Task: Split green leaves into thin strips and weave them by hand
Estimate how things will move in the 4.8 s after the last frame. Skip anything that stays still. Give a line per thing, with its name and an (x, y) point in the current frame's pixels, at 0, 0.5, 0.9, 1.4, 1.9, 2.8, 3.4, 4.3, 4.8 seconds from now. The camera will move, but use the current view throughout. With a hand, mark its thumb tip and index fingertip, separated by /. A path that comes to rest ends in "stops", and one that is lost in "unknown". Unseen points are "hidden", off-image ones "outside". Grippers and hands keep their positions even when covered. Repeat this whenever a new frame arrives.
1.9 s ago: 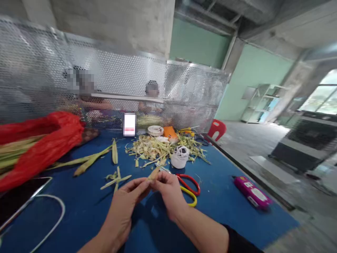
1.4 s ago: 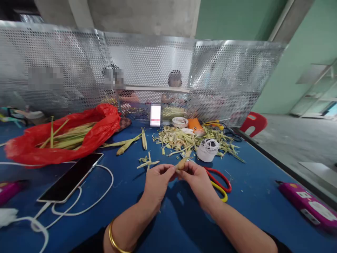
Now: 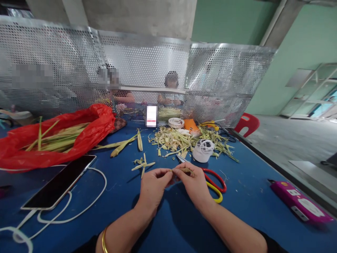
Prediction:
scissors with red and yellow handles: (206, 180) (206, 180) (206, 180) (198, 174) (197, 181) (196, 191) (194, 192) (187, 178) (197, 183)
small folded leaf piece: (180, 171) (175, 167) (175, 165) (168, 161) (166, 162) (164, 161) (168, 166) (163, 164) (162, 174)
left hand: (175, 172)/(176, 174) (171, 169)/(172, 168) (172, 169)/(171, 170) (166, 163)/(166, 165) (166, 162)/(166, 164) (165, 163)/(165, 163) (171, 166)/(172, 168) (163, 161)/(165, 165) (164, 171)/(164, 175)
right hand: (174, 169)/(175, 173) (171, 169)/(173, 170) (171, 171)/(173, 177) (213, 185)/(205, 175) (214, 192)/(200, 167) (196, 216)/(191, 183) (193, 206)/(190, 180) (194, 182)/(189, 166) (161, 178)/(161, 181)

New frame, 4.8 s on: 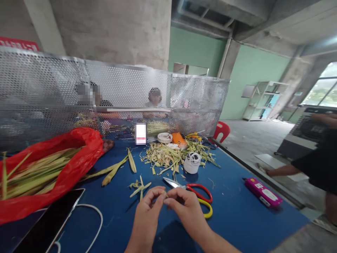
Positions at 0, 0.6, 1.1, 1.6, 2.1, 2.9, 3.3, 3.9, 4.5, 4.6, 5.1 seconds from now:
scissors with red and yellow handles: (193, 195) (193, 195) (193, 195) (193, 195) (193, 195) (193, 195) (193, 195) (194, 197) (224, 199) (220, 196) (222, 203)
spool of white string: (192, 163) (192, 163) (193, 165) (193, 167) (194, 168) (199, 169) (204, 170) stops
small folded leaf piece: (165, 196) (164, 194) (180, 181) hidden hidden hidden hidden hidden hidden hidden hidden
left hand: (168, 193)/(166, 196) (167, 190)/(167, 194) (182, 178)/(183, 181) (195, 177)/(194, 180) (198, 182)/(197, 184) (177, 173)/(178, 173) (171, 178)/(172, 177) (162, 181)/(163, 180) stops
right hand: (165, 200)/(165, 202) (188, 166)/(194, 155) (197, 169)/(190, 156) (202, 172)/(191, 158) (203, 174)/(190, 160) (200, 170)/(194, 159) (207, 170)/(196, 163) (208, 207)/(193, 191) (216, 190)/(215, 198) (213, 184)/(210, 192) (214, 187)/(219, 206)

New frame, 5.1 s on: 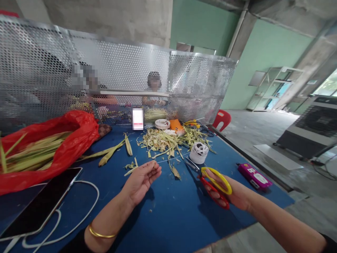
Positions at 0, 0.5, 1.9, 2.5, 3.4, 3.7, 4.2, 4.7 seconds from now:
scissors with red and yellow handles: (210, 182) (203, 171) (198, 179) stops
small folded leaf piece: hidden hidden (127, 169) (134, 173) hidden hidden hidden hidden
cross-shaped woven leaf figure: (133, 167) (133, 167) (133, 167) (133, 167) (133, 167) (135, 172) (144, 164) (142, 167)
left hand: (155, 164)/(156, 164) (156, 165)/(157, 165) (126, 167)/(128, 170) (136, 172)/(136, 172) (126, 172)/(123, 166) (134, 173)/(135, 173) (143, 164)/(143, 165) (142, 166)/(143, 163)
right hand: (204, 169)/(207, 185) (197, 161)/(197, 171) (162, 163)/(157, 161) (133, 177)/(135, 177) (156, 155)/(157, 160) (148, 167)/(150, 171) (150, 166)/(155, 168) (148, 169)/(150, 172)

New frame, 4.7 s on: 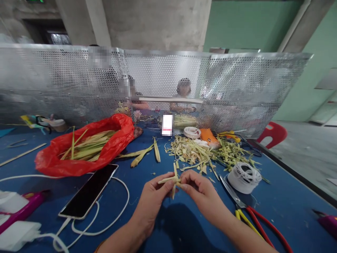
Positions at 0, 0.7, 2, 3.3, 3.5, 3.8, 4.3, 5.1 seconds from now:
cross-shaped woven leaf figure: (175, 180) (178, 185) (176, 183) (180, 186) (180, 187) (179, 189) (180, 192) (176, 190)
left hand: (177, 179)/(175, 174) (181, 185)/(182, 181) (178, 182)/(180, 180) (182, 187)/(180, 186) (180, 186)/(178, 187) (179, 189)/(177, 191) (181, 191)/(178, 193) (180, 187)/(181, 193)
right hand: (182, 184)/(184, 189) (184, 185)/(184, 190) (179, 197)/(170, 198) (184, 184)/(187, 174) (183, 184)/(184, 174) (180, 188)/(178, 184) (185, 190)/(183, 194) (184, 187)/(181, 196)

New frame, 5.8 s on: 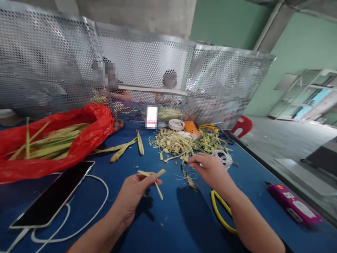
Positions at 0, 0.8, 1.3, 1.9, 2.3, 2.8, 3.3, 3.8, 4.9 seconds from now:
cross-shaped woven leaf figure: (154, 178) (154, 177) (164, 187) (157, 180) (168, 199) (163, 183) (157, 180) (168, 196) (163, 188)
short piece of thin white string: (182, 176) (184, 170) (173, 177) (167, 181) (169, 193) (167, 183) (163, 183) (169, 190) (167, 187)
left hand: (158, 173)/(158, 176) (158, 173)/(160, 174) (167, 185)/(171, 186) (160, 176)/(161, 179) (174, 201)/(174, 207) (168, 184)/(167, 184) (162, 179)/(163, 181) (171, 200)/(170, 197) (171, 189)/(166, 186)
right hand: (191, 162)/(187, 165) (188, 164)/(189, 166) (174, 178)/(175, 181) (176, 182)/(177, 187) (174, 186)/(169, 192) (169, 182)/(169, 187) (171, 187)/(166, 192) (174, 182)/(171, 188) (175, 182)/(170, 189)

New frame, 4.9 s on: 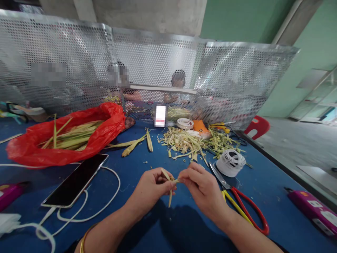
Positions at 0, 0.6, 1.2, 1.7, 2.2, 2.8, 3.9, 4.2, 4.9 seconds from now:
cross-shaped woven leaf figure: (172, 182) (176, 184) (171, 184) (175, 183) (169, 177) (179, 198) (171, 205) stops
short piece of thin white string: (176, 181) (178, 181) (176, 182) (177, 181) (173, 177) (176, 188) stops
left hand: (180, 183)/(175, 181) (182, 187)/(181, 182) (177, 183)/(171, 182) (182, 189)/(181, 180) (173, 177)/(173, 177) (173, 200)/(175, 199) (176, 184)/(172, 193) (180, 182)/(174, 191) (178, 191)/(177, 192)
right hand: (184, 176)/(179, 184) (177, 179)/(180, 184) (183, 178)/(177, 183) (178, 181)/(179, 186) (181, 179)/(175, 184) (181, 185)/(178, 190) (182, 191)/(177, 197) (181, 190)/(179, 197) (176, 184)/(179, 190)

